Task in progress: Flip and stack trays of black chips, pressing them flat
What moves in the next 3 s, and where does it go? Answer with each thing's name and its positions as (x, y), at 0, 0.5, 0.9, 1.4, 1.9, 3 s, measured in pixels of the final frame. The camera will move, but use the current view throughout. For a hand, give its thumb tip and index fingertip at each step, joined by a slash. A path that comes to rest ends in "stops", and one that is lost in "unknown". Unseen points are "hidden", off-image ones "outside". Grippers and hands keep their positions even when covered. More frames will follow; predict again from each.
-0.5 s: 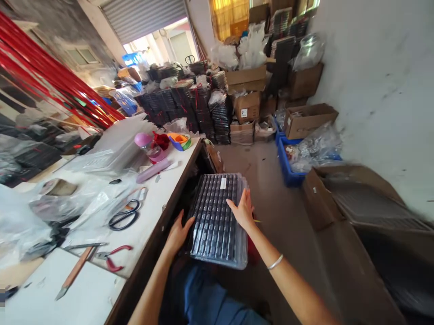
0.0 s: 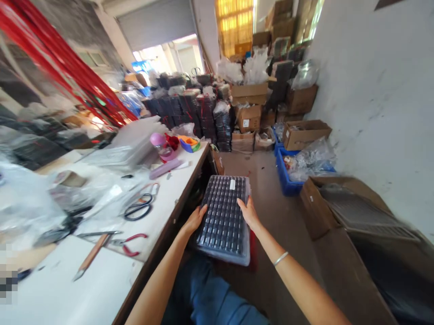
left hand: (208, 207)/(207, 207) (170, 250)/(173, 236) (217, 239)/(214, 230) (241, 204)/(237, 191) stops

